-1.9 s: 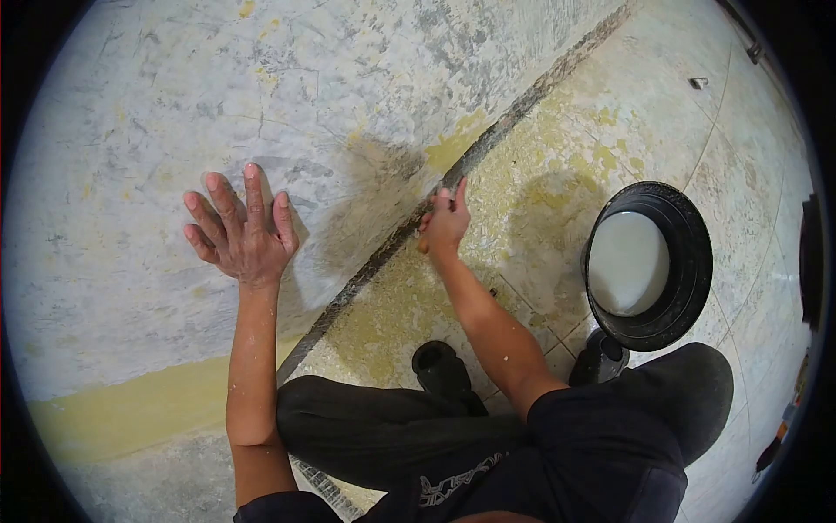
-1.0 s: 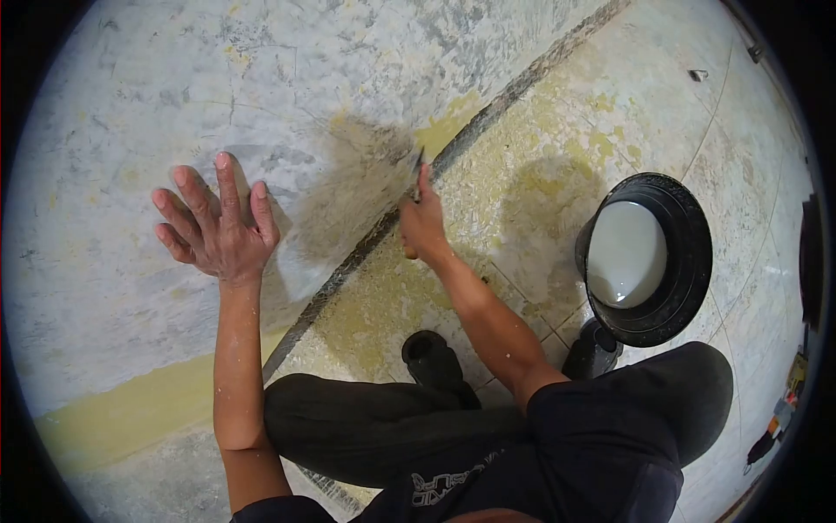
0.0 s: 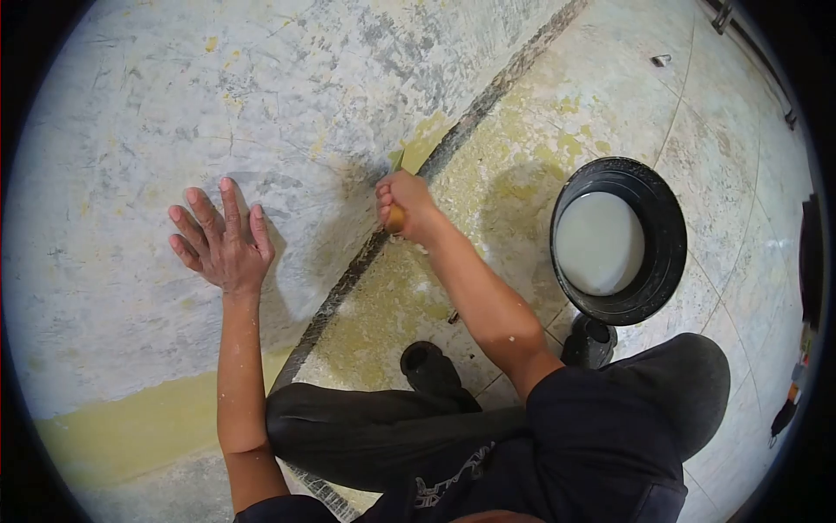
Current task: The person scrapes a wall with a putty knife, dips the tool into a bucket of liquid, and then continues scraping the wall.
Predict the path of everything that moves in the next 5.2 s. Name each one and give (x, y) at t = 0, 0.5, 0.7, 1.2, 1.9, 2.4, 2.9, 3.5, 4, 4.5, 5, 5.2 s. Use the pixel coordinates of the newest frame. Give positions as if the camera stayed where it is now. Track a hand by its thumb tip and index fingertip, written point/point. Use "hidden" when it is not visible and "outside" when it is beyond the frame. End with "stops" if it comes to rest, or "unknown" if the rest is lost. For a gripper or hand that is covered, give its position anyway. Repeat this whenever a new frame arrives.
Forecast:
putty knife with orange wooden handle: (397, 190) (395, 197) (392, 205) (400, 186) (426, 165) (432, 153) (436, 158) (420, 180) (405, 193) (388, 206) (384, 206) (366, 196)
right hand: (379, 191)/(381, 176) (386, 194)/(407, 170) (379, 208)/(398, 175) (392, 179)/(410, 150) (418, 170)/(433, 141) (424, 153)/(440, 125) (430, 156)/(443, 136) (413, 184)/(430, 155) (403, 193)/(415, 156) (376, 208)/(394, 176) (372, 206)/(389, 177) (359, 187)/(381, 162)

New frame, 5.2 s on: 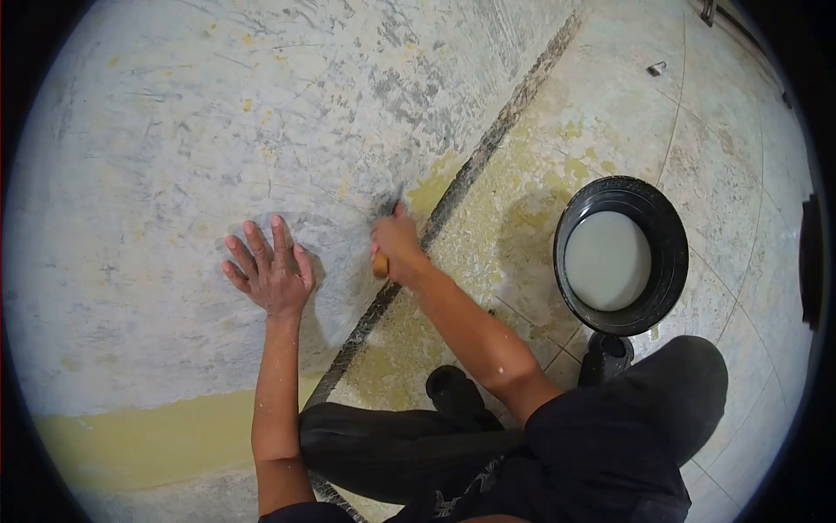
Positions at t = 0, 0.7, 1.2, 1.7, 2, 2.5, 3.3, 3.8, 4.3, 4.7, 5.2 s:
putty knife with orange wooden handle: (388, 231) (395, 215) (415, 225) (416, 240) (432, 258) (455, 260) (429, 270) (421, 270) (421, 266) (424, 257) (428, 258)
left hand: (294, 244)/(275, 214) (296, 244)/(276, 213) (300, 239)/(280, 202) (304, 243)/(290, 206) (397, 260)/(399, 222) (419, 280)/(410, 257) (414, 250)/(427, 262) (410, 249)/(416, 263) (411, 246)/(418, 259) (414, 238)/(421, 249) (414, 250)/(427, 261)
right hand: (381, 224)/(401, 200) (393, 209)/(417, 190) (409, 220)/(424, 203) (412, 240)/(428, 220) (428, 248)/(436, 230) (449, 247)/(446, 257) (419, 255)/(421, 277) (416, 253)/(409, 269) (419, 252)/(413, 266) (420, 243)/(412, 252) (424, 250)/(430, 266)

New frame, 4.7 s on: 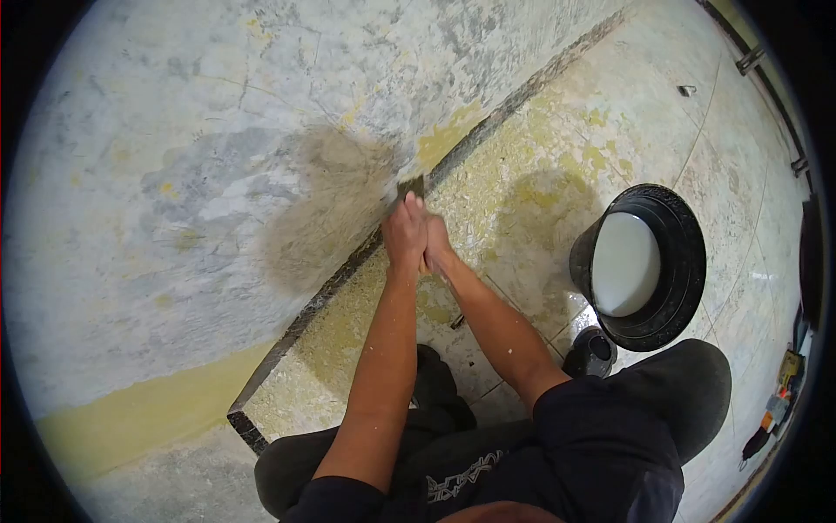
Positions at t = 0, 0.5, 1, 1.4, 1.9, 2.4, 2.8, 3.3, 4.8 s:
putty knife with orange wooden handle: (418, 220) (419, 221) (428, 212) (429, 211) (424, 210) (428, 197) (430, 211) (432, 207) (434, 204)
left hand: (412, 195)/(415, 209) (405, 209)/(416, 224) (411, 197)/(426, 196) (412, 198)/(427, 195) (408, 195)/(422, 195) (413, 180)/(428, 187) (412, 195)/(428, 196) stops
right hand: (415, 202)/(402, 211) (416, 211)/(418, 229) (424, 202)/(433, 211) (423, 201)/(436, 214) (414, 200)/(417, 215) (421, 186)/(422, 200) (426, 201)/(432, 214) (427, 196)/(433, 212) (429, 192)/(429, 207)

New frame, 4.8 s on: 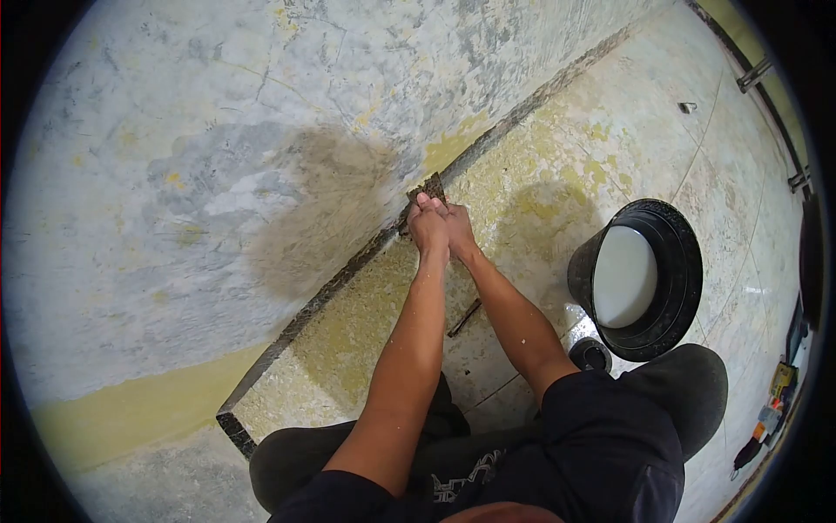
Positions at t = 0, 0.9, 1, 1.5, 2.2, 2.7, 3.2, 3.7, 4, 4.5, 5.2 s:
putty knife with orange wooden handle: (436, 212) (438, 219) (437, 221) (443, 209) (440, 215) (441, 212) (441, 215) (419, 234) stops
left hand: (420, 193)/(436, 200) (421, 192)/(434, 205) (422, 197)/(438, 206) (427, 192)/(442, 196) (423, 192)/(435, 201) (423, 189)/(437, 198) (423, 191)/(437, 196) (404, 208)/(413, 221) (403, 209)/(408, 220) (408, 205)/(412, 219) (408, 206)/(415, 218)
right hand: (433, 199)/(431, 214) (432, 202)/(426, 217) (435, 204)/(427, 220) (441, 197)/(451, 213) (435, 199)/(432, 219) (436, 202)/(434, 214) (436, 200)/(431, 217) (413, 216)/(403, 232) (413, 216)/(402, 229) (413, 215)/(406, 229) (414, 212)/(408, 232)

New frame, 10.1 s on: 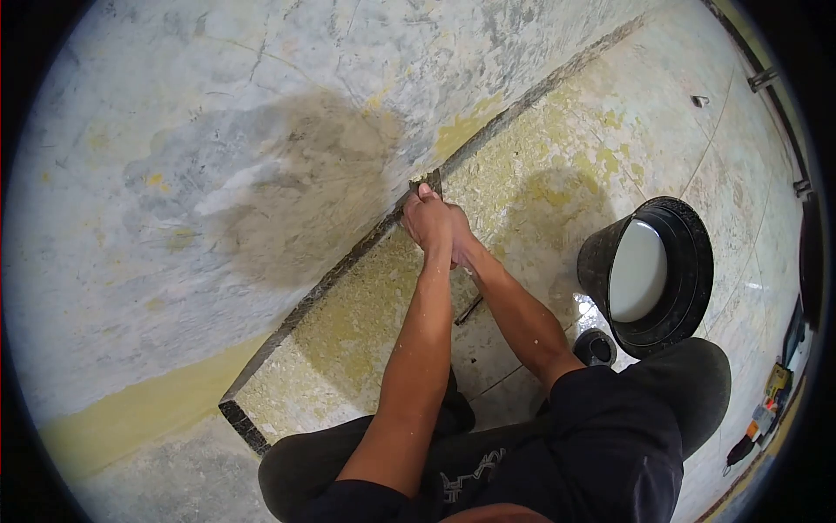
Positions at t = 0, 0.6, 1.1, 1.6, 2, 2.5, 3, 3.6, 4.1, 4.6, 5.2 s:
putty knife with orange wooden handle: (438, 212) (440, 207) (458, 196) (450, 198) (446, 202) (443, 194) (440, 213) (437, 209) (448, 187) (432, 205) (432, 215)
left hand: (419, 184)/(427, 199) (425, 183)/(426, 196) (439, 174)/(457, 177) (431, 178)/(445, 181) (430, 181)/(440, 183) (434, 169)/(436, 178) (423, 187)/(437, 199) (424, 184)/(432, 198) (437, 165)/(443, 178) (418, 181)/(426, 195) (412, 189)/(423, 201)
right hand: (429, 189)/(419, 203) (436, 189)/(422, 203) (454, 183)/(458, 199) (443, 185)/(442, 201) (441, 192)/(436, 209) (430, 181)/(417, 196) (434, 193)/(428, 212) (433, 191)/(424, 206) (436, 175)/(429, 193) (426, 188)/(417, 208) (425, 198)/(416, 216)

